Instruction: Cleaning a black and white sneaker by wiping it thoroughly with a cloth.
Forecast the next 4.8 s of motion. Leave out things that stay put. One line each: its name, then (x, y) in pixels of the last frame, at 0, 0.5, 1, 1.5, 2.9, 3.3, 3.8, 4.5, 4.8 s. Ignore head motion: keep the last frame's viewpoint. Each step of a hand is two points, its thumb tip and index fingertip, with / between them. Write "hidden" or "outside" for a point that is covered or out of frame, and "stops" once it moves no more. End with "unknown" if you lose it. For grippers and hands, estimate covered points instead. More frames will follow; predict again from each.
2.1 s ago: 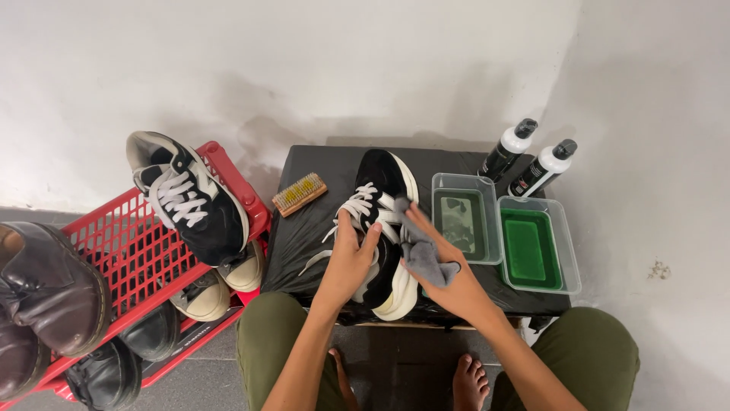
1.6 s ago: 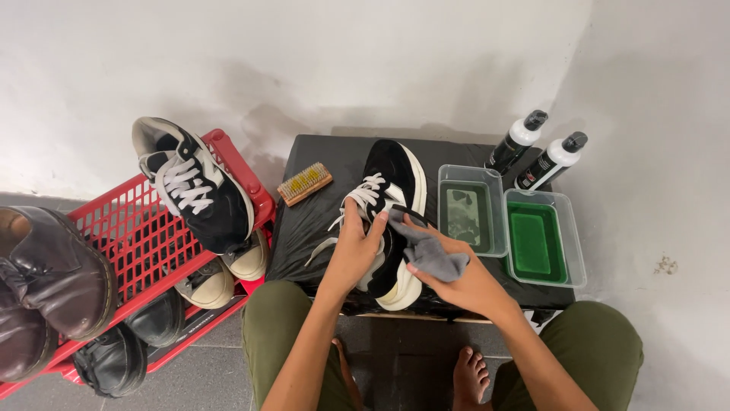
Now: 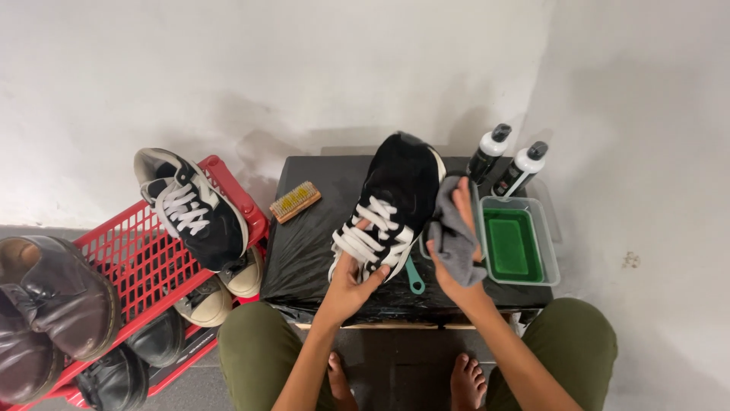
black and white sneaker: (394, 208) (380, 208) (381, 201) (376, 198) (368, 214) (371, 211) (360, 218) (350, 220) (350, 219)
gray cloth: (453, 232) (444, 229) (435, 237) (422, 251) (429, 271) (432, 277) (415, 296) (415, 266) (461, 239)
left hand: (389, 269)/(366, 217) (380, 256)/(355, 217) (378, 245)/(354, 209) (372, 242)/(343, 210) (368, 251)/(339, 220) (330, 231)/(341, 240) (338, 229)/(325, 210) (304, 219)/(314, 196) (302, 219)/(317, 196)
right hand: (424, 248)/(447, 199) (427, 236)/(435, 183) (429, 272)/(432, 213) (392, 253)/(409, 223) (409, 266)/(407, 257) (410, 280)/(410, 252) (395, 296)/(403, 288) (395, 272)/(393, 246) (435, 243)/(443, 205)

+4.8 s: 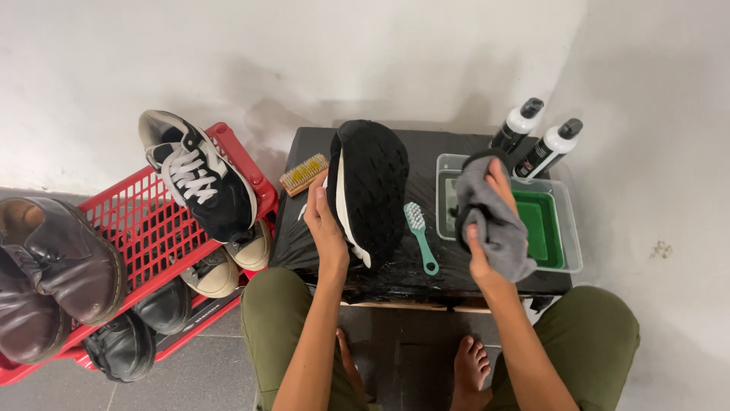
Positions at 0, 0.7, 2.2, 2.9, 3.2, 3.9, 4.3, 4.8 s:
black and white sneaker: (367, 192) (373, 186) (391, 207) (382, 206) (387, 204) (386, 201) (391, 197) (397, 196)
gray cloth: (492, 217) (410, 250) (433, 237) (416, 249) (447, 237) (443, 234) (444, 233) (454, 227)
left hand: (316, 189)/(332, 165) (320, 186)/(342, 169) (351, 172)/(383, 164) (343, 177)/(370, 168) (343, 176)/(370, 167) (340, 179)/(368, 168) (340, 181)/(362, 168) (352, 184)/(355, 161)
right hand: (463, 220)/(474, 178) (389, 254)/(401, 213) (408, 244)/(416, 204) (393, 258)/(399, 211) (415, 253)/(425, 210) (423, 237)/(426, 200) (420, 237)/(425, 205) (458, 241)/(421, 202)

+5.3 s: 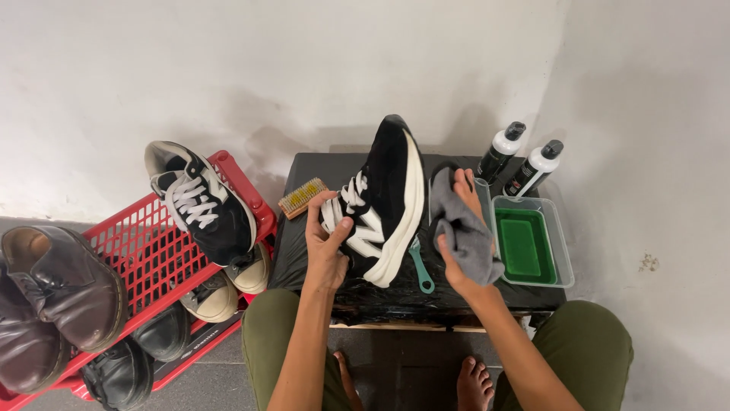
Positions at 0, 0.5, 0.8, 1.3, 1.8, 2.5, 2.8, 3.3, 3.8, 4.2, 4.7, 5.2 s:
black and white sneaker: (384, 203) (379, 203) (357, 202) (371, 200) (381, 202) (361, 209) (382, 216) (380, 217) (378, 218) (366, 217) (368, 215) (362, 214)
gray cloth: (463, 227) (415, 229) (399, 232) (427, 227) (436, 231) (427, 244) (431, 241) (437, 243) (450, 236) (419, 254) (427, 244) (439, 234)
left hand: (347, 215)/(335, 195) (354, 222)/(333, 203) (341, 216)/(313, 194) (352, 219)/(327, 214) (366, 216)/(357, 206) (361, 247)/(364, 224) (392, 254)/(387, 222) (383, 249)/(385, 220) (378, 254)/(382, 228) (364, 244)/(379, 226) (382, 257)/(375, 223) (370, 245)/(368, 220)
right hand: (434, 226)/(450, 188) (401, 237)/(408, 191) (382, 248)/(385, 205) (406, 223)/(402, 211) (416, 227)/(409, 215) (399, 242)/(403, 223) (412, 243)/(422, 208) (415, 255)/(411, 228) (433, 240)/(436, 199) (404, 267)/(401, 237) (411, 253)/(400, 246) (388, 249)/(399, 221)

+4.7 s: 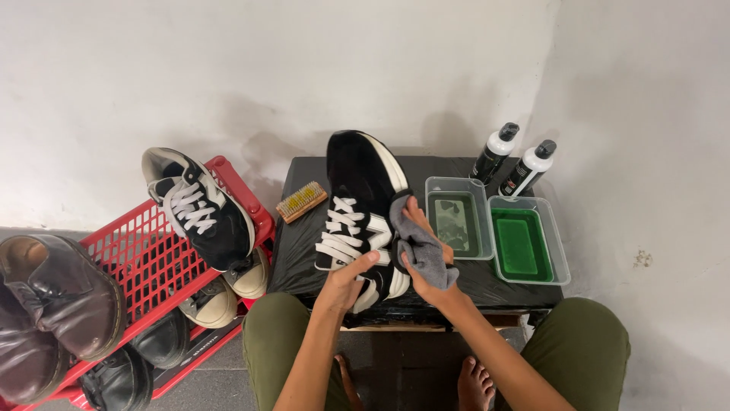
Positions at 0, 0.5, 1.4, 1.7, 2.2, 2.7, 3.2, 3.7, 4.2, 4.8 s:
black and white sneaker: (363, 217) (356, 216) (365, 220) (360, 218) (362, 217) (383, 224) (362, 219) (351, 218) (368, 219) (378, 222)
gray cloth: (421, 243) (433, 234) (418, 244) (442, 241) (422, 252) (444, 236) (441, 233) (414, 252) (424, 243) (460, 230)
left hand: (377, 258)/(370, 224) (365, 247)/(363, 222) (378, 266)/(375, 233) (368, 262)/(367, 237) (373, 269)/(372, 239) (373, 287)/(377, 262) (346, 255)/(351, 236) (351, 239)/(353, 222) (368, 255)/(365, 228) (378, 270)/(376, 236)
right hand: (405, 253)/(394, 246) (383, 250)/(393, 222) (399, 243)/(406, 211) (422, 234)/(418, 245) (401, 247)/(400, 243) (426, 220)/(423, 224) (424, 236)/(407, 224) (400, 261)/(405, 268) (413, 246)/(395, 227) (440, 221)/(449, 207)

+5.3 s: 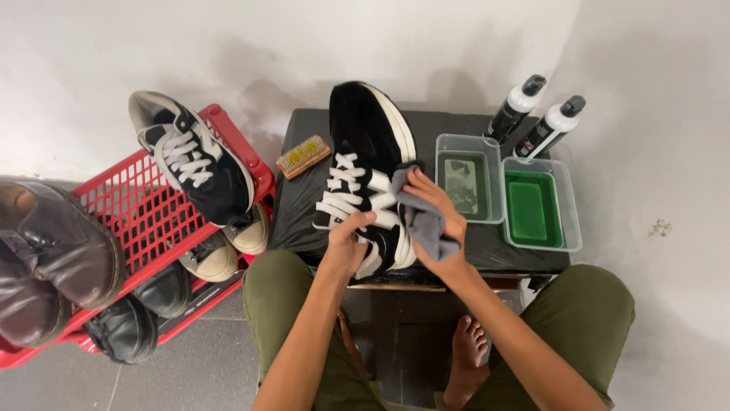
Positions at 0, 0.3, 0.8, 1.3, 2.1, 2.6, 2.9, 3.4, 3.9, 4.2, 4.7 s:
black and white sneaker: (367, 177) (378, 179) (349, 169) (351, 172) (360, 177) (376, 182) (363, 177) (396, 176) (391, 174) (388, 180) (361, 204)
gray cloth: (423, 215) (435, 205) (443, 211) (420, 232) (423, 236) (428, 217) (434, 234) (450, 197) (456, 200) (452, 203) (444, 203)
left hand: (372, 230)/(375, 207) (380, 233)/(383, 205) (349, 221)/(350, 195) (357, 218)/(361, 200) (353, 236)/(356, 211) (373, 243)/(380, 213) (362, 232)/(369, 208) (428, 226)/(410, 196) (315, 237)/(384, 197) (334, 191)/(392, 173) (401, 220)/(387, 199)
right hand: (399, 206)/(404, 189) (481, 249)/(415, 203) (424, 205)/(427, 217) (401, 222)/(396, 226) (425, 254)/(399, 209) (411, 211)/(411, 186) (392, 220)/(392, 219) (420, 198)/(438, 156) (437, 198)/(453, 154) (428, 204)/(443, 160) (486, 248)/(439, 173)

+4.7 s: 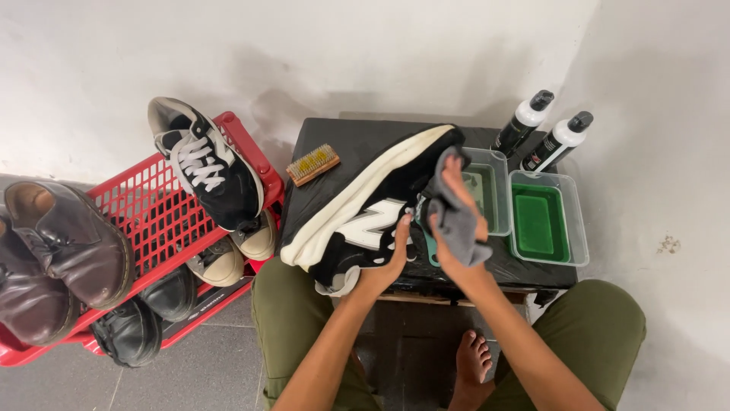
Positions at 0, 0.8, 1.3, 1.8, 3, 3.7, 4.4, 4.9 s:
black and white sneaker: (371, 211) (391, 216) (406, 211) (410, 210) (397, 196) (387, 184) (380, 185) (394, 191)
gray cloth: (455, 211) (490, 214) (467, 210) (529, 204) (493, 203) (472, 210) (430, 232) (474, 222)
left hand: (410, 228)/(396, 207) (426, 231)/(422, 216) (435, 219)/(419, 213) (416, 223)/(411, 227) (369, 222)/(391, 213) (335, 201)/(355, 195) (335, 207)/(369, 183) (338, 208)/(365, 193)
right hand: (496, 257)/(451, 182) (476, 200)/(473, 178) (441, 194)/(462, 174) (519, 200)/(478, 240) (508, 200)/(503, 177) (466, 217)/(469, 179) (416, 228)/(415, 199) (468, 220)/(465, 198)

